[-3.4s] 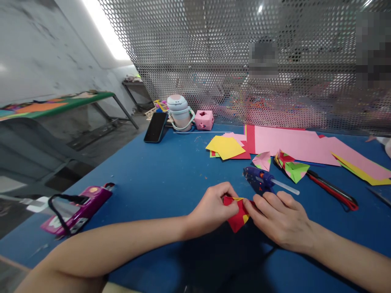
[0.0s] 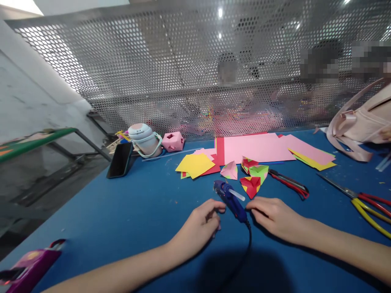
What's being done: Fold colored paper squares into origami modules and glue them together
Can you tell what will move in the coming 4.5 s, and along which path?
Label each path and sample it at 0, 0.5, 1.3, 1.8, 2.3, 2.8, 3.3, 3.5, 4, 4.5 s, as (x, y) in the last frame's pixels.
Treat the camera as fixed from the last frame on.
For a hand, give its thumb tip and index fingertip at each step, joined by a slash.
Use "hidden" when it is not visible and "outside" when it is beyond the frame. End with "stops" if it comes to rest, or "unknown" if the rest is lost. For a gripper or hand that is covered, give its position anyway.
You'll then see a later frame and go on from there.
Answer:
blue hot glue gun: (227, 195) (220, 197) (167, 182) (141, 174) (143, 174) (138, 174) stops
stack of colored paper squares: (196, 165) (196, 165) (196, 165) (196, 165) (196, 165) (196, 165) (199, 158) stops
left hand: (219, 217)/(227, 211) (231, 208)/(220, 207) unknown
right hand: (254, 209)/(246, 211) (235, 224)/(230, 222) (235, 214)/(229, 215) (232, 209)/(227, 211) (230, 209)/(225, 213) (225, 206)/(223, 209) (216, 167)/(219, 168) (217, 162)/(220, 165) (211, 167)/(214, 167) (209, 163)/(212, 165)

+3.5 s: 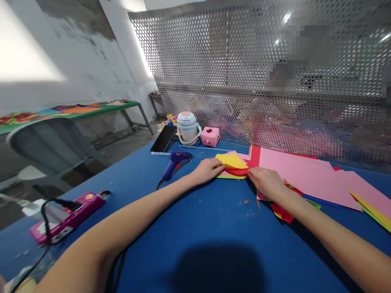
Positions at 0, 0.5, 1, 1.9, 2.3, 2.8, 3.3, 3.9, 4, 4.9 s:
green paper square: hidden hidden hidden (228, 180) (237, 203) (245, 198) (235, 191) (237, 198) stops
right hand: (250, 174)/(252, 179) (242, 177)/(244, 178) (241, 172)/(243, 175) (241, 185)/(242, 186) (261, 230)/(250, 225) (267, 226)/(262, 222) (274, 219)/(271, 223) (268, 212)/(271, 219) (269, 214)/(273, 225) (268, 207)/(271, 219)

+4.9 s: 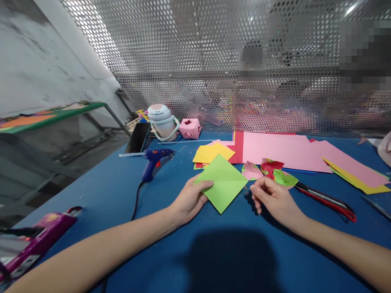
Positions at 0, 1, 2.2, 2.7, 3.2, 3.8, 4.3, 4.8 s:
green paper square: (221, 182) (233, 213) (227, 217) (226, 217) (226, 216) (230, 213) (229, 212) (224, 211)
left hand: (216, 182)/(218, 173) (220, 200)/(229, 199) (206, 199)/(216, 206) (206, 199)/(216, 206) (206, 199)/(215, 206) (227, 237)/(218, 247) (234, 247)/(224, 253) (247, 278)/(234, 258)
right hand: (251, 185)/(256, 196) (246, 204)/(241, 203) (240, 225)/(236, 226) (240, 225)/(237, 229) (242, 224)/(239, 228) (240, 225)/(242, 230) (244, 225)/(244, 231) (249, 233)/(230, 221)

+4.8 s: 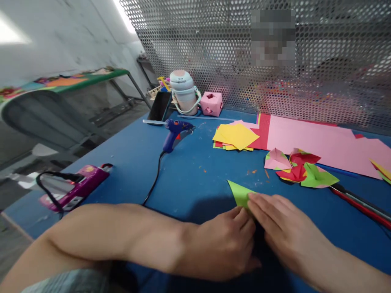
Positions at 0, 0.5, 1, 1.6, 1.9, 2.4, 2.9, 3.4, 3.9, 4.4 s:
green paper square: (242, 195) (241, 201) (247, 199) (257, 204) (253, 204) (259, 185) (269, 206) (262, 198) (261, 203) (260, 204)
left hand: (262, 263)/(249, 241) (265, 286)/(248, 245) (263, 276)/(247, 244) (249, 218)/(248, 204) (239, 205)/(237, 190) (241, 182)/(238, 188) (248, 212)/(250, 210) (241, 180)/(243, 184) (241, 181)/(243, 189) (240, 183)/(243, 190)
right hand: (268, 223)/(248, 206) (247, 215)/(227, 188) (269, 220)/(247, 192) (292, 233)/(274, 209) (283, 223)/(272, 205) (284, 208)/(284, 178) (274, 200)/(273, 172) (284, 199)/(272, 178) (279, 199)/(273, 201) (276, 207)/(268, 208)

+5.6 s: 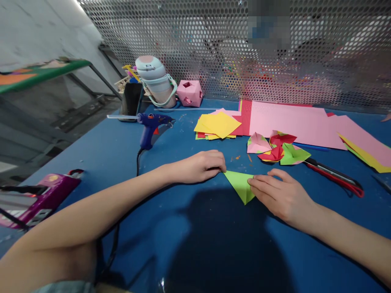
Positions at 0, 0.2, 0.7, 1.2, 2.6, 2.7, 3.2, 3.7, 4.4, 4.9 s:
green paper square: (243, 186) (242, 185) (243, 185) (242, 185) (243, 184) (243, 184) (244, 182) (233, 178) (236, 182) (250, 184)
left hand: (221, 169)/(226, 176) (221, 169)/(226, 176) (220, 169)/(226, 176) (220, 169)/(225, 176) (239, 204)/(244, 208) (238, 205)/(244, 207) (250, 235)/(242, 215) (254, 243)/(243, 215) (253, 240)/(242, 219) (253, 229)/(241, 213)
right hand: (256, 192)/(250, 192) (256, 192)/(250, 193) (258, 194)/(248, 193) (260, 199)/(246, 197) (253, 198)/(248, 198) (254, 198)/(248, 199) (257, 200)/(247, 197) (252, 188)/(230, 181) (251, 186)/(231, 173) (294, 193)/(277, 181)

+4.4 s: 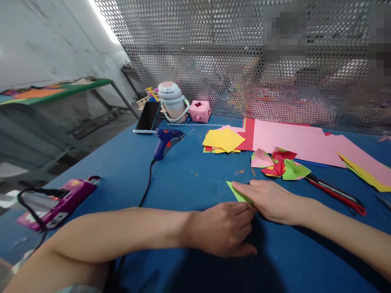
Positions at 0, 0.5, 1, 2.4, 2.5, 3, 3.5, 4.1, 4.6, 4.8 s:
green paper square: (241, 195) (254, 197) (250, 197) (254, 195) (256, 195) (252, 210) (252, 214) (255, 208) (253, 201) (252, 192)
left hand: (258, 255)/(246, 233) (257, 244)/(245, 227) (257, 235)/(247, 214) (247, 193)/(242, 189) (244, 189)/(240, 188) (235, 193)/(242, 199) (241, 197)/(243, 205) (245, 198)/(245, 199) (249, 193)/(241, 193) (248, 185)/(244, 182)
right hand: (254, 199)/(235, 185) (297, 208)/(280, 195) (267, 210)/(253, 196) (269, 195)/(266, 172) (270, 196)/(265, 173) (267, 203)/(254, 184) (268, 204)/(252, 196) (267, 197)/(259, 183) (264, 199)/(260, 182) (267, 189)/(264, 177)

